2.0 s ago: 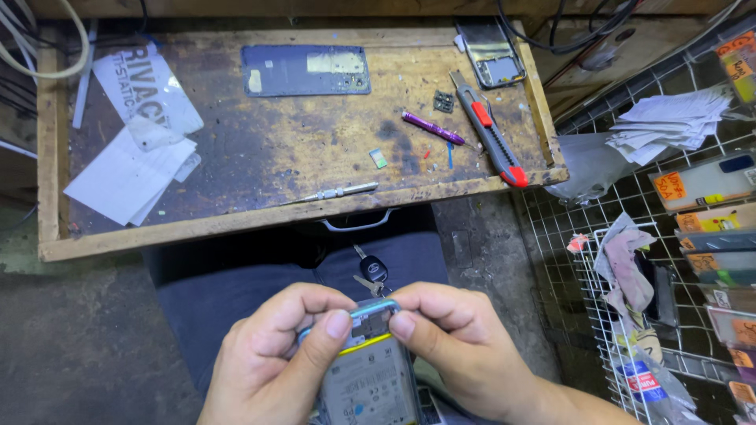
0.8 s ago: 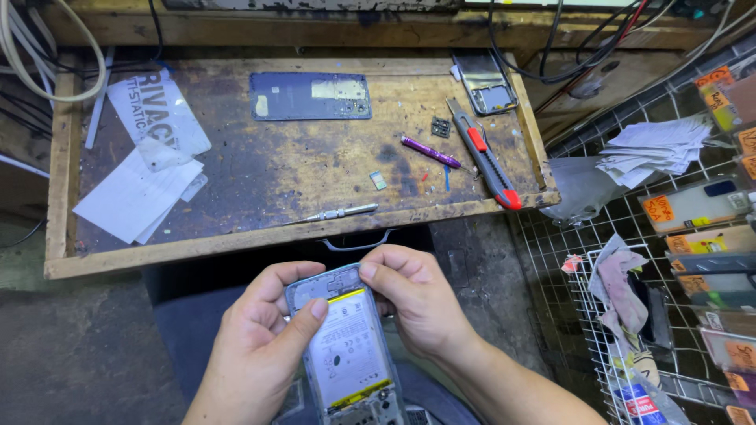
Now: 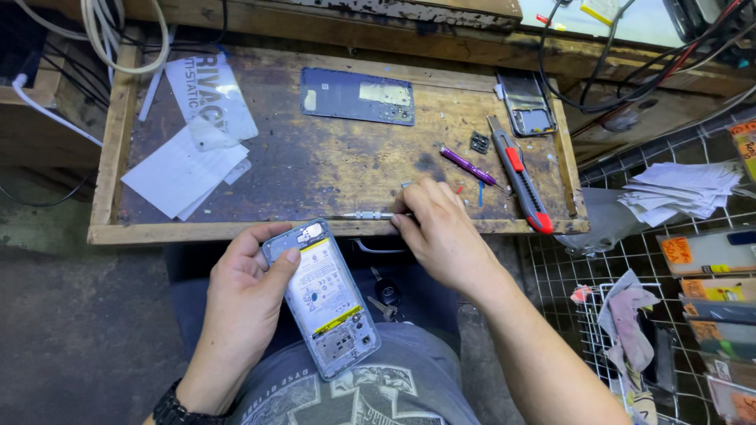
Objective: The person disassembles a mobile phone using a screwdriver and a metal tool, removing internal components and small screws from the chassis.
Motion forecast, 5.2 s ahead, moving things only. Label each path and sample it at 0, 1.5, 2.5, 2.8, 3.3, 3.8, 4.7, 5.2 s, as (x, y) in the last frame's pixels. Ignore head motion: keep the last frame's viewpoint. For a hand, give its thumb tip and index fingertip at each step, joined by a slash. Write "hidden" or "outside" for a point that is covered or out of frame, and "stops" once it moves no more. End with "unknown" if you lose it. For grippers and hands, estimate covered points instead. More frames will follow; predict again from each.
silver precision screwdriver: (376, 216) (348, 209) (323, 218) (319, 220) (311, 223) (303, 227) (416, 275) (386, 309)
right hand: (394, 220)/(402, 212) (370, 202)/(372, 183) (326, 222)/(349, 202) (314, 218)/(327, 201) (332, 218)/(344, 203) (307, 224)/(326, 204) (412, 283)/(397, 272) (369, 361)/(356, 336)

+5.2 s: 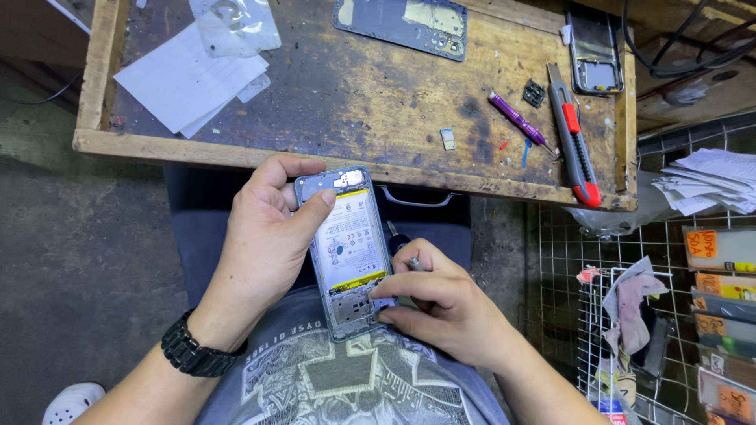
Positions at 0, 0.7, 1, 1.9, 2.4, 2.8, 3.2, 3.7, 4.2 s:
opened phone with exposed battery: (347, 251) (351, 255) (353, 253) (359, 265) (359, 266) (363, 268) stops
silver precision screwdriver: (415, 272) (365, 338) (371, 323) (419, 169) (413, 174) (416, 163) (402, 165) (414, 146) (439, 145)
left hand: (330, 194)/(326, 168) (330, 194)/(328, 169) (334, 194)/(332, 168) (348, 206)/(348, 172) (350, 207)/(350, 171) (355, 210)/(357, 174) (353, 213)/(356, 175) (354, 211)/(356, 177) (353, 204)/(355, 177)
right hand: (384, 323)/(373, 296) (360, 369)/(360, 358) (365, 366)/(362, 351) (370, 199)/(368, 181) (370, 209)/(365, 190) (368, 197)/(363, 179) (356, 199)/(351, 179) (374, 180)/(361, 157) (414, 149)/(489, 67)

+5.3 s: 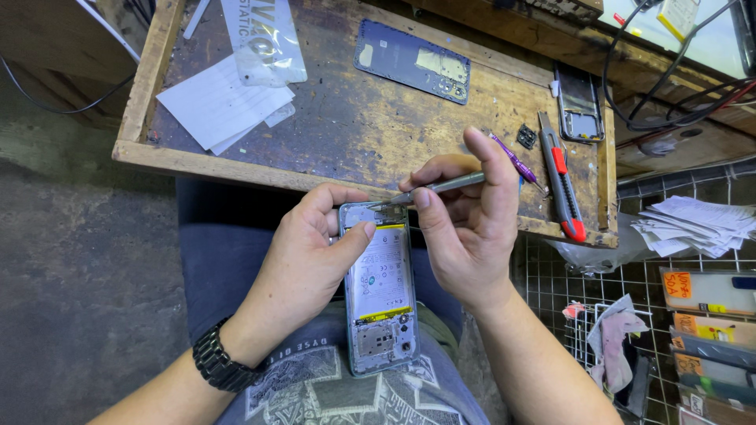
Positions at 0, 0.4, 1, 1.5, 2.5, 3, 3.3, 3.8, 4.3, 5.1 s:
silver precision screwdriver: (439, 188) (437, 196) (440, 197) (442, 193) (448, 199) (469, 208) (488, 219) (482, 215) stops
left hand: (372, 226)/(373, 199) (374, 227)/(376, 200) (374, 226)/(374, 202) (372, 222)/(375, 198) (372, 219)/(380, 205) (382, 227)/(380, 225) (390, 237)/(389, 229) stops
right hand: (420, 197)/(471, 143) (414, 206)/(459, 161) (419, 206)/(465, 162) (421, 205)/(469, 163) (431, 205)/(480, 164) (453, 212)/(508, 176) (477, 222)/(538, 186) (468, 219)/(527, 180) (471, 216)/(526, 178) (465, 215)/(521, 177)

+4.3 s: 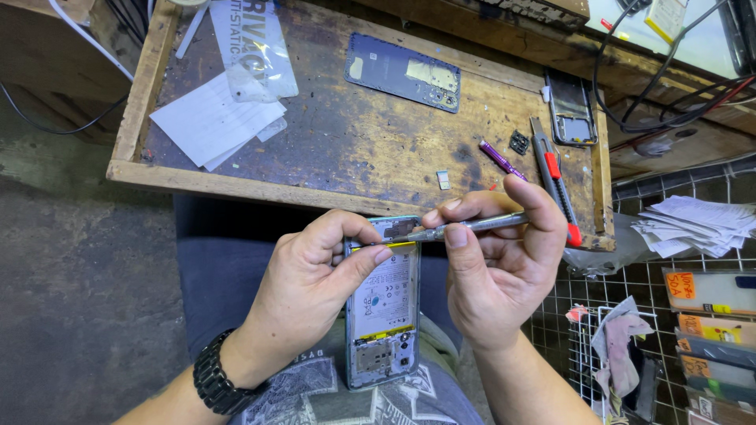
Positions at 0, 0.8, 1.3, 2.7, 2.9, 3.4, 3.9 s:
opened phone with exposed battery: (382, 301) (381, 301) (382, 301) (377, 306) (375, 308) (379, 300) (321, 188)
silver precision screwdriver: (468, 227) (465, 226) (466, 224) (453, 347) (430, 359) (449, 323) (485, 181)
left hand: (384, 254)/(381, 245) (382, 253)/(381, 247) (381, 256)/(382, 242) (366, 249)/(364, 239) (362, 253)/(361, 243) (371, 258)/(368, 228) (361, 147)/(358, 128)
right hand: (458, 230)/(511, 190) (452, 229)/(506, 189) (457, 225)/(510, 190) (426, 386)/(419, 369) (410, 401)/(407, 381) (424, 356)/(423, 343) (460, 179)/(459, 178)

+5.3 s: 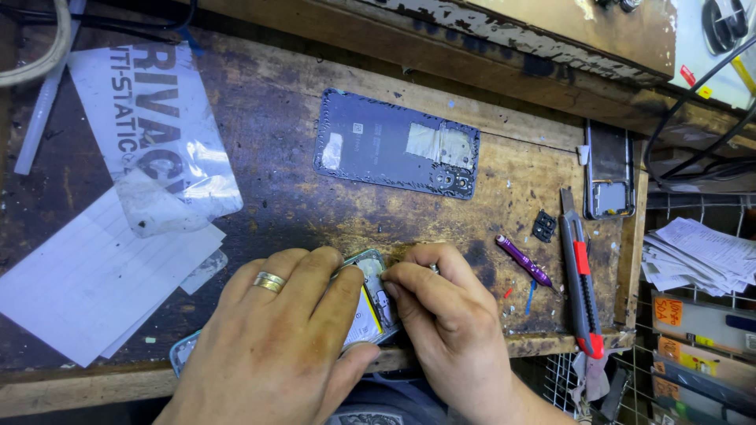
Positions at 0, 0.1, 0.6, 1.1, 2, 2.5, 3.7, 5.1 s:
silver precision screwdriver: (432, 269) (433, 272) (469, 280) (490, 302) (478, 242) (475, 252) (480, 260) (400, 286)
left hand: (367, 360)/(354, 269) (368, 360)/(351, 271) (368, 364)/(361, 276) (370, 364)/(374, 290) (377, 365)/(381, 292) (379, 365)/(380, 290) (378, 363)/(378, 285) (375, 367)/(361, 287)
right hand: (393, 290)/(391, 272) (392, 291)/(390, 273) (456, 284)/(455, 241) (470, 306)/(530, 278) (438, 262)/(510, 201) (436, 273)/(511, 212) (447, 276)/(521, 229) (406, 300)/(441, 283)

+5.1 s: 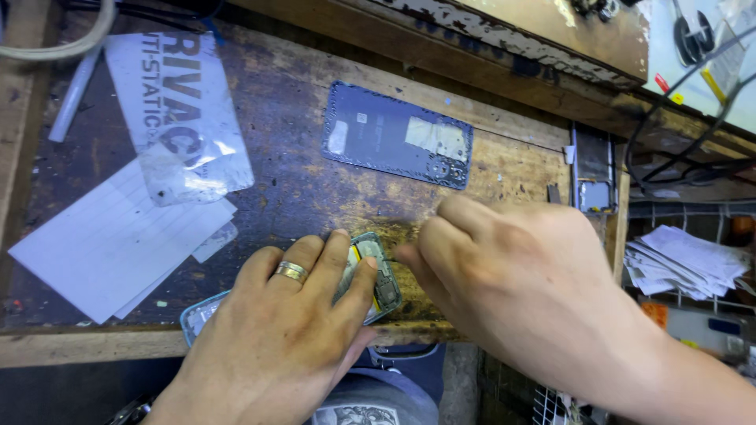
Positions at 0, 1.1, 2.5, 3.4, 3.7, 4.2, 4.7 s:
silver precision screwdriver: (399, 257) (398, 257) (406, 258) (391, 254) (394, 257) (402, 253) (425, 244)
left hand: (374, 339)/(362, 265) (370, 341)/(356, 261) (371, 342)/(348, 263) stops
right hand: (405, 271)/(437, 254) (429, 290)/(426, 269) (402, 267)/(423, 246) (408, 262)/(442, 246) (387, 259)/(421, 241) (432, 272)/(426, 252) (422, 255)/(438, 242)

